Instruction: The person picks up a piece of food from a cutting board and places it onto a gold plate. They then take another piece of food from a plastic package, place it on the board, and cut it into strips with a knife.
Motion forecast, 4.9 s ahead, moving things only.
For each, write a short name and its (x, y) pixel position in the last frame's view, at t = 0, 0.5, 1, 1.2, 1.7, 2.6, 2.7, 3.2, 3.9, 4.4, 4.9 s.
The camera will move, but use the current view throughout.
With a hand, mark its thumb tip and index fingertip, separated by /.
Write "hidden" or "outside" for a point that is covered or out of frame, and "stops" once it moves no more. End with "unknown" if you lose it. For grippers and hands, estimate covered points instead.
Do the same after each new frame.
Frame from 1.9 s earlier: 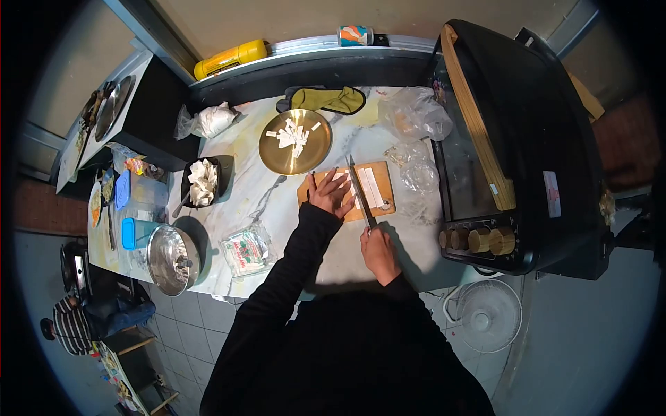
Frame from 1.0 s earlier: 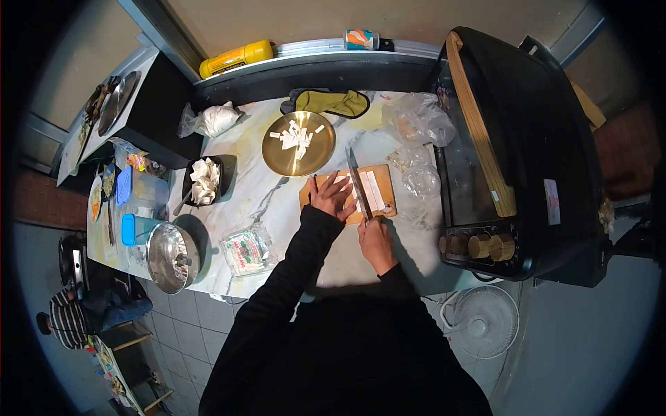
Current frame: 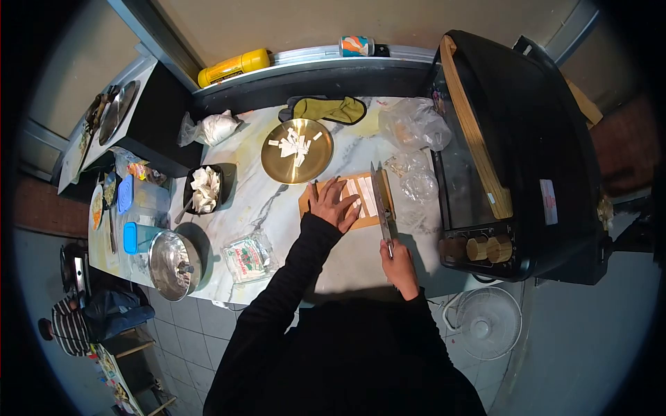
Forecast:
kitchen knife: (382, 211) (380, 213) (380, 211) (377, 211) (376, 209) (377, 211) (376, 211) (368, 212) (362, 204) stops
left hand: (356, 207)/(355, 194) (359, 209)/(357, 194) (353, 210)/(349, 197) (352, 209)/(349, 196) (366, 210)/(368, 196) (357, 213)/(357, 202) stops
right hand: (382, 240)/(386, 246) (382, 241)/(386, 247) (382, 241)/(387, 247) (380, 240)/(385, 243) (382, 237)/(388, 234) (380, 241)/(384, 245) (380, 240)/(384, 244) (373, 241)/(379, 244) (364, 233)/(370, 232) stops

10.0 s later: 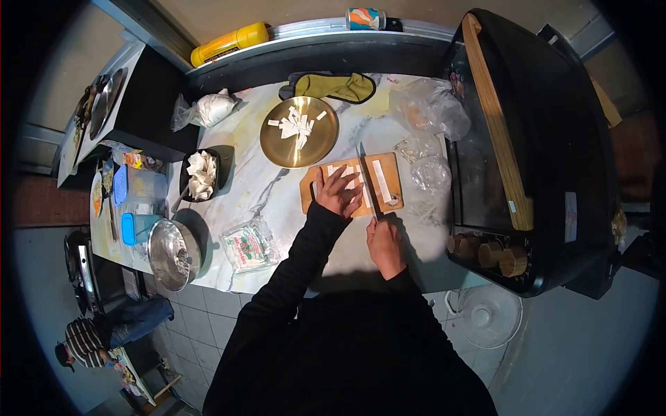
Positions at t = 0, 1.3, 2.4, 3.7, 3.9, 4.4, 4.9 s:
kitchen knife: (369, 188) (367, 186) (369, 186) (369, 195) (384, 191) (392, 190) (382, 194)
left hand: (358, 195)/(361, 186) (357, 194)/(361, 182) (357, 190)/(359, 177) (344, 196)/(331, 173) (344, 194)/(332, 172) (369, 194)/(365, 176) (367, 188)/(369, 172)
right hand: (371, 217)/(376, 229) (369, 214)/(376, 224) (374, 215)/(377, 224) (370, 221)/(373, 231) (385, 217)/(388, 226) (395, 214)/(401, 226) (386, 222)/(390, 230)

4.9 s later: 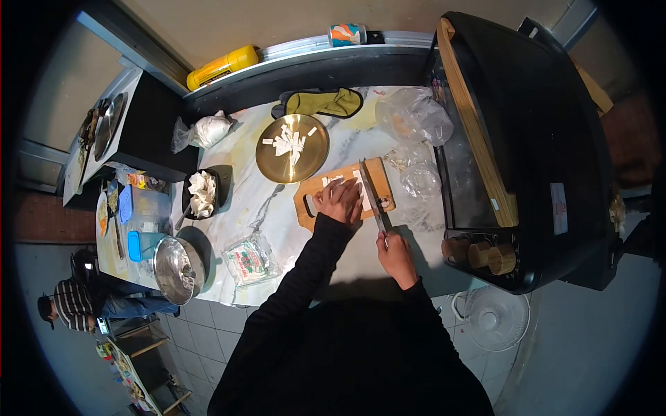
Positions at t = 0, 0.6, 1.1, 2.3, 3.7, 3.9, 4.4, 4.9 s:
kitchen knife: (374, 204) (366, 192) (366, 191) (365, 191) (366, 193) (363, 185) (366, 193) (364, 194)
right hand: (379, 231)/(384, 238) (371, 223)/(377, 221) (367, 221)/(374, 221) (368, 219)/(375, 225) (366, 221)/(373, 228) (364, 212)/(371, 218) (366, 223)/(373, 230) (367, 222)/(373, 228)

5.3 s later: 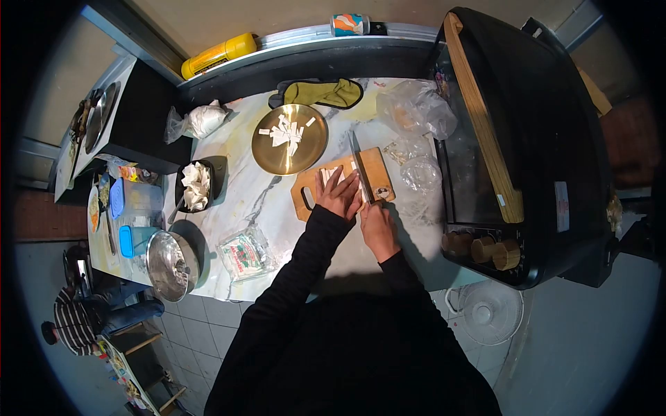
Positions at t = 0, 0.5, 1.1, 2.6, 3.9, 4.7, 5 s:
kitchen knife: (362, 176) (362, 177) (363, 175) (371, 204) (367, 191) (368, 193) (370, 209)
right hand: (364, 204)/(370, 210) (365, 202)/(370, 210) (365, 204)/(371, 210) (376, 234)/(382, 245) (376, 231)/(372, 190) (376, 236)/(374, 195) (381, 254)/(378, 212)

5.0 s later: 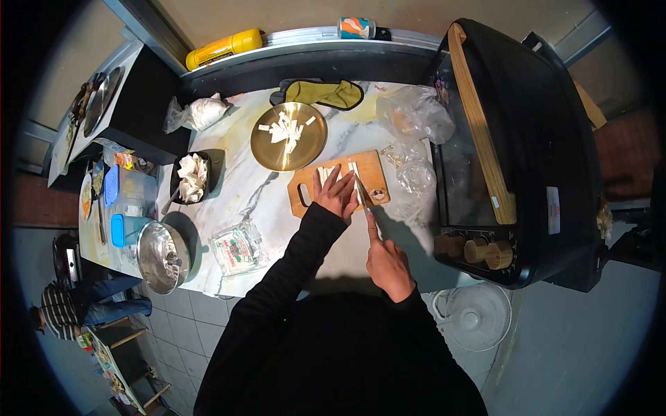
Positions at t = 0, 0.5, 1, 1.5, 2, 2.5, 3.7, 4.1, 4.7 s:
kitchen knife: (366, 208) (367, 210) (365, 209) (365, 205) (367, 212) (368, 215) (381, 209) (372, 214) (363, 213)
left hand: (353, 195)/(353, 177) (354, 195)/(352, 175) (354, 196)/(353, 175) (354, 194)/(352, 174) (353, 194)/(352, 174) (353, 194)/(352, 175) (350, 189)/(347, 173) (322, 189)/(309, 173) (333, 193)/(315, 175)
right hand: (375, 253)/(374, 212) (376, 253)/(375, 213) (375, 256)/(374, 215) (373, 251)/(373, 211) (376, 259)/(375, 218) (378, 260)/(376, 220) (386, 233)/(389, 204) (379, 237)/(378, 209) (376, 237)/(372, 210)

